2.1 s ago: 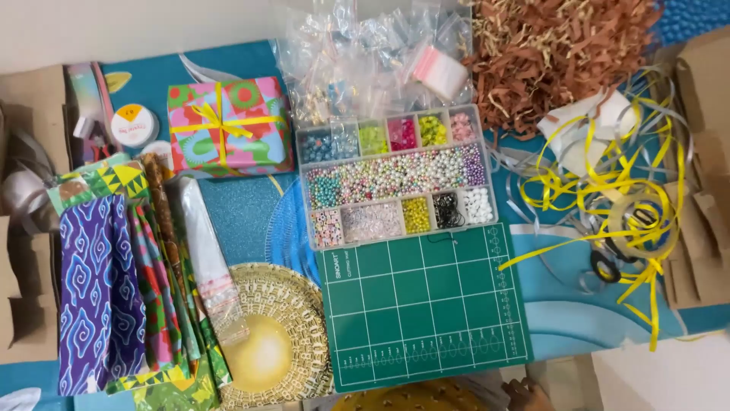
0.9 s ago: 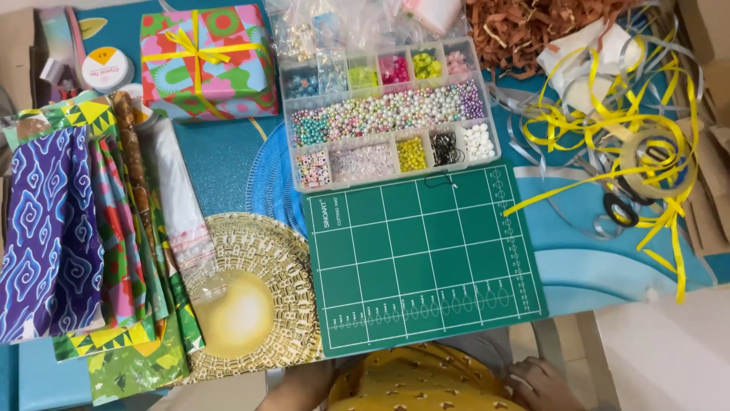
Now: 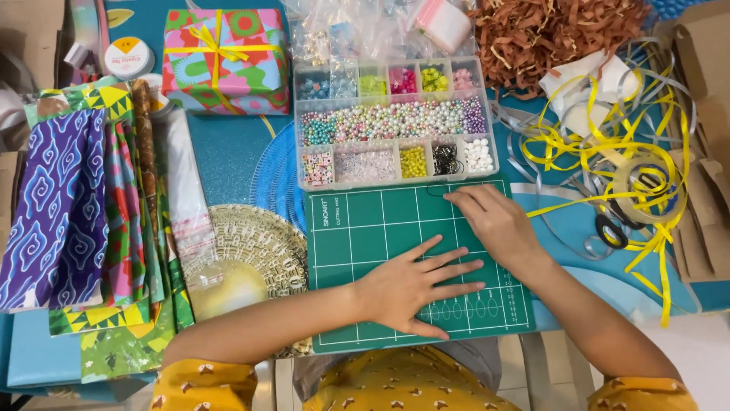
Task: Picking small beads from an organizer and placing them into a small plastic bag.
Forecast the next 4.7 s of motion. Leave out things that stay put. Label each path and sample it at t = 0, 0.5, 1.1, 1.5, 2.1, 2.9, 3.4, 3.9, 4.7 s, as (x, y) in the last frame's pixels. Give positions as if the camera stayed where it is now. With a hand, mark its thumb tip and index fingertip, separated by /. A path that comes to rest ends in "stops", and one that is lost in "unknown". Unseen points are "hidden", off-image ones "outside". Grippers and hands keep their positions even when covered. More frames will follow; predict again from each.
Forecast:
black cord loop with metal clasp: (439, 191) (449, 156) hidden hidden hidden hidden hidden hidden hidden
left hand: (448, 340)/(484, 283) (450, 336)/(486, 282) (359, 61)/(368, 35) (370, 70)/(384, 29) (379, 57)/(372, 27) (408, 229)/(406, 207) (409, 231)/(409, 201) (389, 206)/(410, 211) (389, 204)/(409, 208)
right hand: (464, 202)/(448, 195) (459, 157)/(454, 145) (399, 237)/(385, 233) (402, 236)/(389, 232) (402, 235)/(390, 231) (416, 210)/(407, 206) (393, 222)/(394, 217) (401, 219)/(396, 219) (395, 223)/(398, 220)

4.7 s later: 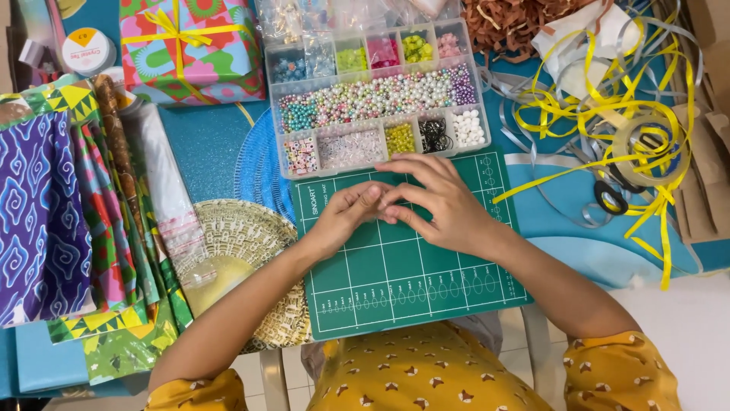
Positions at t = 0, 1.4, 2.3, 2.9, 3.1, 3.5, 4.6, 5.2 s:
right hand: (385, 208)/(388, 204) (393, 195)/(386, 193) (397, 189)/(393, 181) (446, 142)/(439, 132) (435, 148)/(432, 136) (455, 132)/(449, 133) (443, 140)/(437, 132) (441, 139)/(437, 127)

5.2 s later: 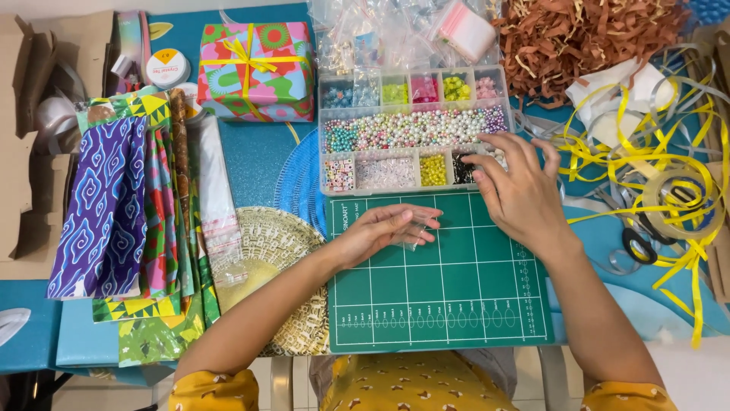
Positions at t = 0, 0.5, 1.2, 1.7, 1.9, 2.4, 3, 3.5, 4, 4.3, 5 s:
left hand: (412, 210)/(438, 211) (411, 210)/(438, 210) (411, 212)/(437, 211) (411, 214)/(433, 211) (410, 212)/(433, 210) (414, 218)/(436, 211) (408, 206)/(435, 209) (423, 234)/(438, 223) (416, 218)/(435, 216) (417, 214)/(442, 212) (416, 225)/(441, 220)
right hand: (474, 171)/(470, 160) (471, 175)/(470, 162) (480, 167)/(476, 156) (477, 169)/(475, 159) (477, 169)/(476, 159) (500, 162)/(487, 153) (484, 173)/(476, 169) (418, 248)/(420, 243) (430, 223)/(425, 218) (438, 102)/(444, 84) (415, 86)/(382, 72)

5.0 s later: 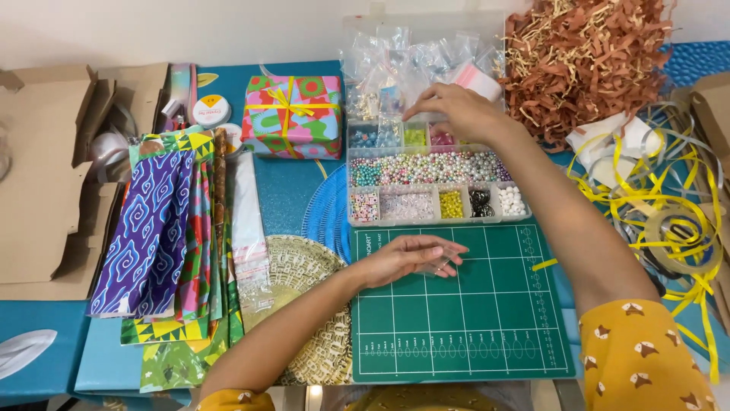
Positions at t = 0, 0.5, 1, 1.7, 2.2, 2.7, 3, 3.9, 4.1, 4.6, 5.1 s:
small clear plastic bag: (433, 260) (433, 259) (432, 259) (435, 258) (433, 258) (434, 259) (436, 257) (459, 261) (460, 258) (449, 252) (454, 254)
left hand: (441, 253)/(464, 250) (440, 253)/(463, 249) (439, 252)/(462, 249) (439, 251)/(462, 249) (437, 250)/(461, 250) (438, 245)/(462, 248) (442, 243)/(465, 244) (463, 262)/(475, 256) (464, 259)/(476, 255) (453, 236)/(476, 238) (456, 239)/(479, 242)
right hand: (436, 131)/(407, 119) (417, 77)/(415, 68) (418, 135)/(384, 128) (427, 62)/(425, 43) (414, 95)/(409, 76) (465, 129)/(458, 123) (488, 197)/(480, 192) (456, 273)/(458, 267) (456, 270)/(459, 268) (510, 200)/(501, 190) (527, 150)/(523, 143)

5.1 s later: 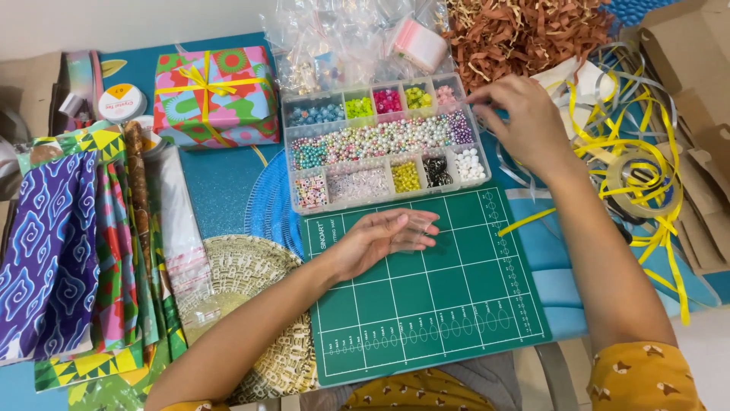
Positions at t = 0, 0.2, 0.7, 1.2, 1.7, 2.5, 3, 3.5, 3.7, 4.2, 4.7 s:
small clear plastic bag: (408, 234) (409, 231) (408, 233) (414, 228) stops
left hand: (407, 217)/(435, 217) (409, 215)/(435, 215) (410, 219)/(436, 215) (419, 211)/(442, 208) stops
right hand: (476, 108)/(471, 102) (461, 124)/(462, 120) (459, 135)/(462, 129) (455, 139)/(452, 122) (440, 203)/(437, 168) (439, 201)/(434, 179) (480, 140)/(475, 130) (459, 130)/(461, 125) (457, 133)/(461, 128) (459, 131)/(467, 124) (437, 201)/(433, 198)

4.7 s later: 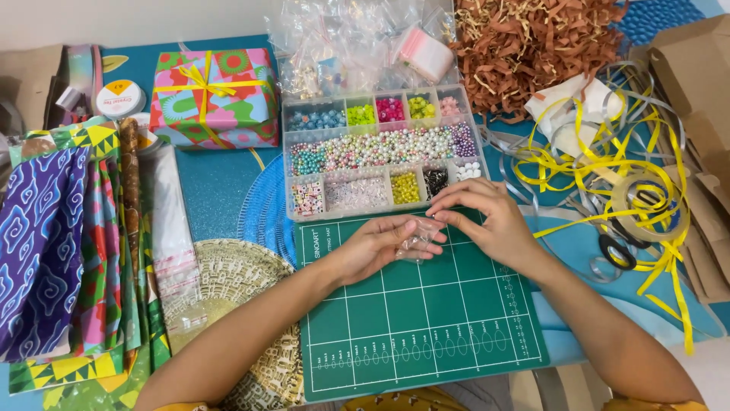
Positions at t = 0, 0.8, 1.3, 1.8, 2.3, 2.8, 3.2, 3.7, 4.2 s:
right hand: (437, 215)/(433, 212) (437, 217)/(430, 212) (472, 145)/(471, 134) (472, 146)/(476, 139) (437, 199)/(431, 195) (432, 216)/(425, 212) (434, 216)/(430, 206) (484, 139)/(479, 136) (466, 142)/(472, 143)

